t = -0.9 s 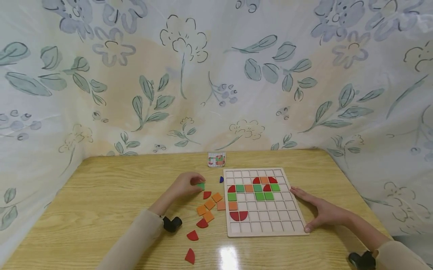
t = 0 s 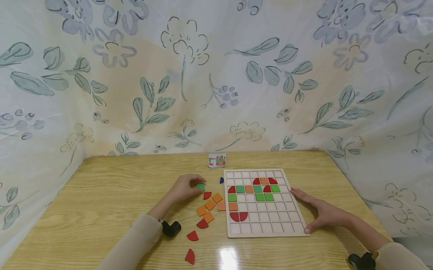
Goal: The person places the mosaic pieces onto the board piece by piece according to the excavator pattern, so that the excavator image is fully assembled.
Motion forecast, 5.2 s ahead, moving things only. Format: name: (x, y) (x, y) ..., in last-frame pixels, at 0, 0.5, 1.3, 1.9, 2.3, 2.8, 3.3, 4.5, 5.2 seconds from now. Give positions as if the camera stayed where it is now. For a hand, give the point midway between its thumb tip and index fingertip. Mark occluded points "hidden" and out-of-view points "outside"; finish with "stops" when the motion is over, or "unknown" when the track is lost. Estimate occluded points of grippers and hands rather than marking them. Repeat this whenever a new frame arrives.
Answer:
green square tile: (201, 187) (203, 184) (229, 190) (251, 196) (268, 196) (277, 196) stops
left hand: (205, 187) (209, 185) (234, 190) (258, 197) (275, 198) (284, 198) (284, 198) (240, 178) (225, 178)

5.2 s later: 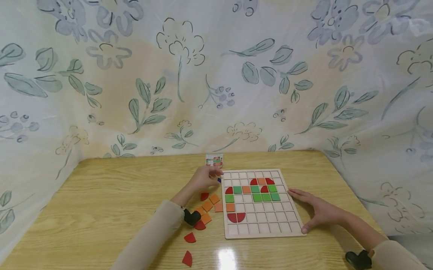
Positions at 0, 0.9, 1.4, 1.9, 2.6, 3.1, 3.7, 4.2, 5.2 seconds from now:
small blue tile: (219, 181) (219, 182) (220, 180) (239, 182) (279, 189) (282, 188) stops
left hand: (223, 180) (223, 183) (224, 182) (243, 184) (284, 192) (287, 191) (286, 190) (287, 192) (236, 183)

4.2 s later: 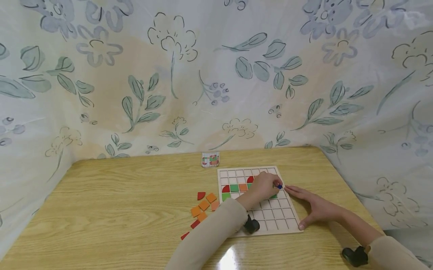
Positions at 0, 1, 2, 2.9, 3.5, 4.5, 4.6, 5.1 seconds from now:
pale orange square tile: (215, 205) (215, 205) (216, 206) (216, 207) (216, 202) (268, 193) (271, 192) (281, 193)
left hand: (282, 189) (230, 180) (217, 208) (219, 210) (220, 205) (273, 195) (277, 194) (284, 194)

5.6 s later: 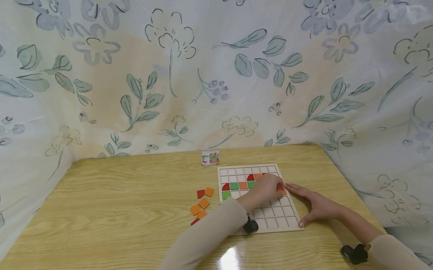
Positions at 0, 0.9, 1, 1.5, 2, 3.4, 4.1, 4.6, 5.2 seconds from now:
red quarter-circle tile: (200, 194) (200, 194) (200, 194) (200, 194) (200, 194) (196, 197) (236, 202) (258, 211) (259, 212)
left hand: (286, 193) (265, 189) (252, 185) (208, 184) (204, 194) (203, 197) (244, 205) (266, 213) (265, 212)

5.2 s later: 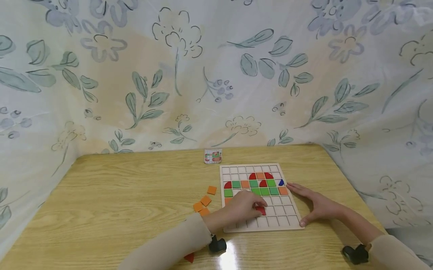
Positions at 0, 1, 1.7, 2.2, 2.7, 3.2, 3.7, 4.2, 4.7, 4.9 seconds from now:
red quarter-circle tile: (189, 257) (189, 257) (190, 256) (201, 245) (216, 213) (216, 212) (214, 212) (214, 206) (220, 197) (229, 196)
left hand: (267, 211) (209, 211) (194, 254) (205, 248) (220, 217) (221, 215) (221, 214) (221, 209) (227, 199) (237, 198)

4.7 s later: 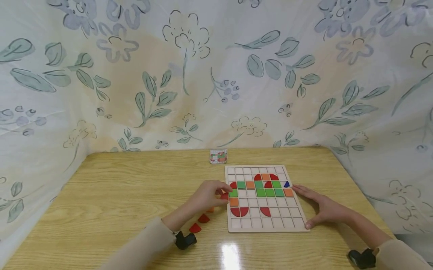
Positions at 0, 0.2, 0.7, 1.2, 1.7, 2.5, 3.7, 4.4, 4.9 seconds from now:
red quarter-circle tile: (225, 197) (234, 196) (260, 197) (263, 200) stops
left hand: (232, 199) (242, 197) (266, 200) (269, 200) (270, 201) (238, 193) (203, 209) (203, 210) (206, 205)

